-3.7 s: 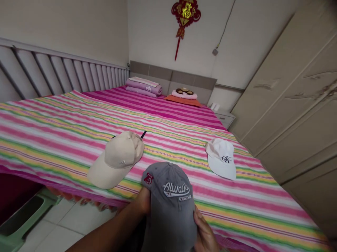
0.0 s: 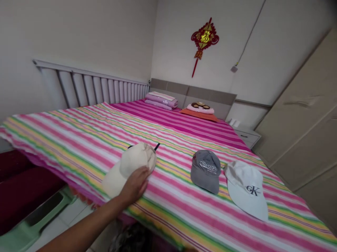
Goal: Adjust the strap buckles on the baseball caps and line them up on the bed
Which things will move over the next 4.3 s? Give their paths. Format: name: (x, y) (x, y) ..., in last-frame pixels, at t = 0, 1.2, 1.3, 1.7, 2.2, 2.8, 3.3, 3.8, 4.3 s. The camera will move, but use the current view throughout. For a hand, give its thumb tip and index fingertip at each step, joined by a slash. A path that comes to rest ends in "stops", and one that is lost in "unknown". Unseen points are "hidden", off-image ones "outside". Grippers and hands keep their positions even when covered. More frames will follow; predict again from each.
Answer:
beige baseball cap: (130, 166) hidden hidden (152, 152) (160, 237) outside outside outside outside

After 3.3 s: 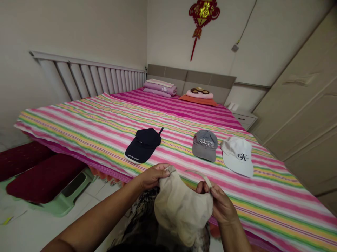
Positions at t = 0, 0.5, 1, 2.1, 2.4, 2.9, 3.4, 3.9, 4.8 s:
beige baseball cap: (182, 207) (179, 213) (174, 217) (171, 220) (171, 220) stops
left hand: (170, 174)/(173, 172) (173, 175)/(180, 173) (180, 181)/(186, 175) (174, 174)/(177, 172) (174, 176)/(176, 172) (174, 177)/(175, 171) (177, 184)/(178, 175) (178, 187)/(178, 177) (177, 183)/(176, 176)
right hand: (211, 189)/(207, 190) (218, 181)/(212, 180) (190, 179)/(193, 186) (187, 180)/(187, 189) (188, 179)/(190, 188) (186, 180)/(189, 188) (184, 181)/(186, 189) (182, 181)/(185, 189) (180, 182)/(182, 189)

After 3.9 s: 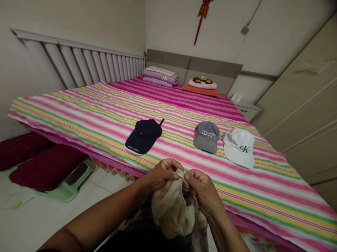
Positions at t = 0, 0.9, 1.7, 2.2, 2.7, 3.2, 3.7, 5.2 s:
beige baseball cap: (172, 209) (170, 209) (170, 209) (170, 209) (169, 208) (174, 210) (183, 225) (184, 221)
left hand: (180, 179)/(180, 168) (179, 175)/(178, 168) (180, 180)/(180, 171) (180, 180)/(180, 173) (180, 181)/(181, 174) (185, 182)/(187, 175) (189, 195)/(188, 189) (193, 185)/(188, 188)
right hand: (184, 172)/(186, 181) (181, 173)/(183, 180) (182, 175)/(184, 182) (183, 177)/(184, 182) (184, 177)/(184, 184) (189, 179)/(190, 182) (195, 190)/(196, 193) (198, 189)/(201, 191)

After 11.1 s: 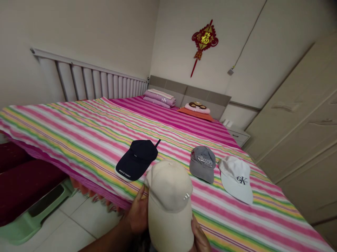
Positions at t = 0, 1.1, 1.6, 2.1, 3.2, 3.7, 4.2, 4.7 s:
beige baseball cap: (170, 202) (176, 149) stops
dark navy baseball cap: (137, 159) (137, 159) (137, 159) (140, 160) (164, 198) (172, 223) outside outside
left hand: (147, 185)/(164, 191) (167, 157)/(164, 152) (164, 168)/(162, 162) (130, 153)/(129, 151) (138, 186)/(149, 182) (149, 194)/(162, 196) (165, 220)/(169, 213) (179, 222)/(183, 218)
right hand: (193, 219)/(187, 208) (180, 160)/(178, 160) (179, 163)/(179, 162) (169, 173)/(169, 168) (182, 192)/(178, 185) (204, 227)/(193, 220) (206, 239)/(198, 234) (214, 250)/outside

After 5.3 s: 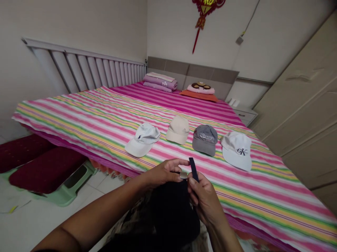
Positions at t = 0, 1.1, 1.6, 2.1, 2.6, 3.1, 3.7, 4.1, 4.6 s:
left hand: (185, 179)/(191, 165) (178, 174)/(178, 167) (174, 171)/(177, 168) (174, 173)/(177, 168) (175, 176)/(177, 169) (177, 182)/(180, 174) stops
right hand: (188, 176)/(188, 178) (188, 171)/(184, 181) (187, 176)/(185, 182) (187, 176)/(187, 185) (184, 177)/(185, 187) (183, 179)/(185, 188) (184, 180)/(186, 187) stops

